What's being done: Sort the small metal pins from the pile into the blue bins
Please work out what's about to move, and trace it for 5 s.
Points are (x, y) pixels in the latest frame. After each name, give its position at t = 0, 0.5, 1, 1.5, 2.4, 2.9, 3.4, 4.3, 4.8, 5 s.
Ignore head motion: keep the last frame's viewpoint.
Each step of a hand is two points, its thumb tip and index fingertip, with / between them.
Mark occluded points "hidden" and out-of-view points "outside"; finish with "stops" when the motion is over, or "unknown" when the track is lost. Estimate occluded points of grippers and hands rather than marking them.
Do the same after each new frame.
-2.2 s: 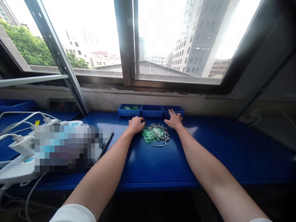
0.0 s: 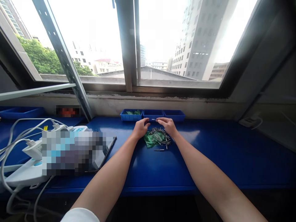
small metal pin: (154, 120) (170, 111) hidden hidden hidden hidden hidden hidden hidden hidden
left hand: (149, 123)/(150, 119) (141, 122)/(141, 124) (147, 125)/(148, 124) (149, 130)/(149, 130) (150, 125)/(150, 127) (152, 123)/(153, 124) (151, 122)/(152, 123) (144, 120)/(144, 116) (151, 127)/(152, 127) (152, 128)/(152, 127)
right hand: (158, 120)/(155, 120) (167, 121)/(169, 113) (159, 125)/(157, 126) (156, 128)/(155, 128) (156, 126)/(155, 127) (159, 120)/(159, 127) (157, 122)/(156, 121) (169, 115)/(174, 109) (158, 124)/(159, 127) (154, 127)/(157, 130)

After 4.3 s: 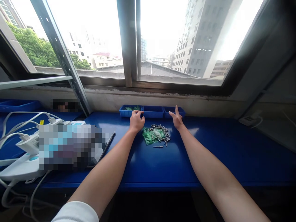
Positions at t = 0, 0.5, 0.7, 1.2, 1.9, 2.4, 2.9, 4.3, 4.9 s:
small metal pin: hidden hidden hidden (154, 122) (157, 120) (155, 119) (168, 112) hidden hidden
left hand: (144, 117)/(144, 113) (151, 125)/(152, 124) (152, 125)/(152, 125) (152, 123)/(153, 122) (156, 121)/(156, 121) (153, 120)/(154, 121) (147, 119)/(146, 117) (150, 123)/(152, 124) (154, 122)/(153, 124)
right hand: (170, 113)/(175, 107) (158, 122)/(159, 125) (154, 124)/(157, 127) (155, 121)/(155, 124) (157, 116)/(158, 121) (156, 120)/(155, 119) (169, 117)/(169, 111) (161, 122)/(160, 123) (160, 123)/(160, 125)

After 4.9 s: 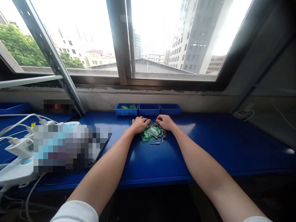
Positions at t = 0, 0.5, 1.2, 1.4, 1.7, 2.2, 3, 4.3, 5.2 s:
small metal pin: hidden hidden (152, 119) (151, 118) (154, 112) (167, 106) hidden hidden hidden
left hand: (150, 120)/(149, 122) (152, 121)/(152, 123) (150, 118)/(151, 121) (149, 117)/(149, 121) (147, 115)/(146, 114) (145, 120)/(144, 118) (145, 120)/(142, 117) (146, 122)/(148, 123) (151, 121)/(152, 120)
right hand: (156, 121)/(156, 122) (151, 124)/(154, 121) (154, 120)/(153, 120) (154, 119)/(153, 119) (159, 116)/(157, 114) (166, 115)/(167, 108) (163, 115)/(172, 103) (152, 123)/(152, 124) (151, 120)/(151, 119)

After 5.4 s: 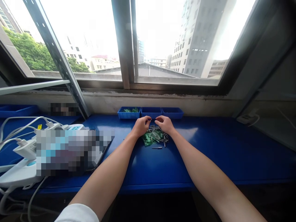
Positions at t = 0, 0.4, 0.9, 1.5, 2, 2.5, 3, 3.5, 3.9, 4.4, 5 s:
small metal pin: hidden hidden hidden hidden hidden hidden (155, 121) (145, 110) hidden hidden hidden
left hand: (150, 122)/(152, 120) (145, 122)/(147, 121) (146, 111)/(148, 110) (149, 121)/(150, 120) (151, 126)/(151, 127) (152, 127)/(151, 127) (154, 122)/(154, 122) (143, 111)/(143, 111) (148, 112)/(145, 110) (152, 126)/(152, 127) (152, 123)/(152, 125)
right hand: (156, 122)/(156, 120) (158, 124)/(157, 123) (159, 124)/(157, 124) (156, 125)/(154, 123) (154, 127)/(151, 128) (154, 126)/(153, 126) (156, 120)/(157, 127) (157, 125)/(156, 126) stops

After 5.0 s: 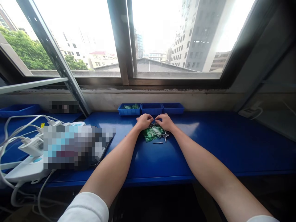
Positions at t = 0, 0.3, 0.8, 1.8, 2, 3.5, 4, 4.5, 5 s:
small metal pin: (154, 120) (155, 117) (155, 113) hidden hidden hidden hidden hidden hidden
small metal pin: hidden hidden hidden hidden hidden (154, 115) (155, 113) (159, 107) hidden
left hand: (153, 119)/(152, 120) (154, 118)/(154, 118) (149, 115)/(148, 113) (150, 122)/(149, 122) (151, 123)/(150, 123) (153, 116)/(155, 115) (147, 116)/(146, 113) (144, 121)/(145, 120) (150, 121)/(150, 122)
right hand: (156, 120)/(155, 121) (157, 117)/(155, 120) (158, 116)/(156, 112) (160, 116)/(158, 113) (155, 122)/(153, 122) (155, 117)/(154, 115) (158, 117)/(156, 114) (161, 115)/(159, 107) (160, 118)/(157, 117)

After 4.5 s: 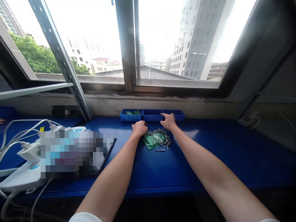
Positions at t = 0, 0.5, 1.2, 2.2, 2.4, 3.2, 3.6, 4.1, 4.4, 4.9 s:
small metal pin: hidden hidden (154, 125) (159, 113) hidden hidden hidden hidden hidden hidden
left hand: (146, 128)/(147, 126) (152, 128)/(152, 128) (153, 125)/(153, 126) (146, 121)/(146, 120) (147, 124)/(147, 123) (151, 128)/(153, 128) (153, 126)/(155, 125) (156, 123)/(156, 123) (155, 123)/(156, 122) (155, 123)/(153, 118)
right hand: (162, 121)/(161, 114) (161, 124)/(159, 123) (157, 126)/(155, 127) (160, 124)/(159, 113) (161, 124)/(161, 113) (156, 127)/(157, 129) (156, 124)/(156, 126) (156, 121)/(157, 122) (157, 123)/(157, 123) (159, 122)/(157, 120)

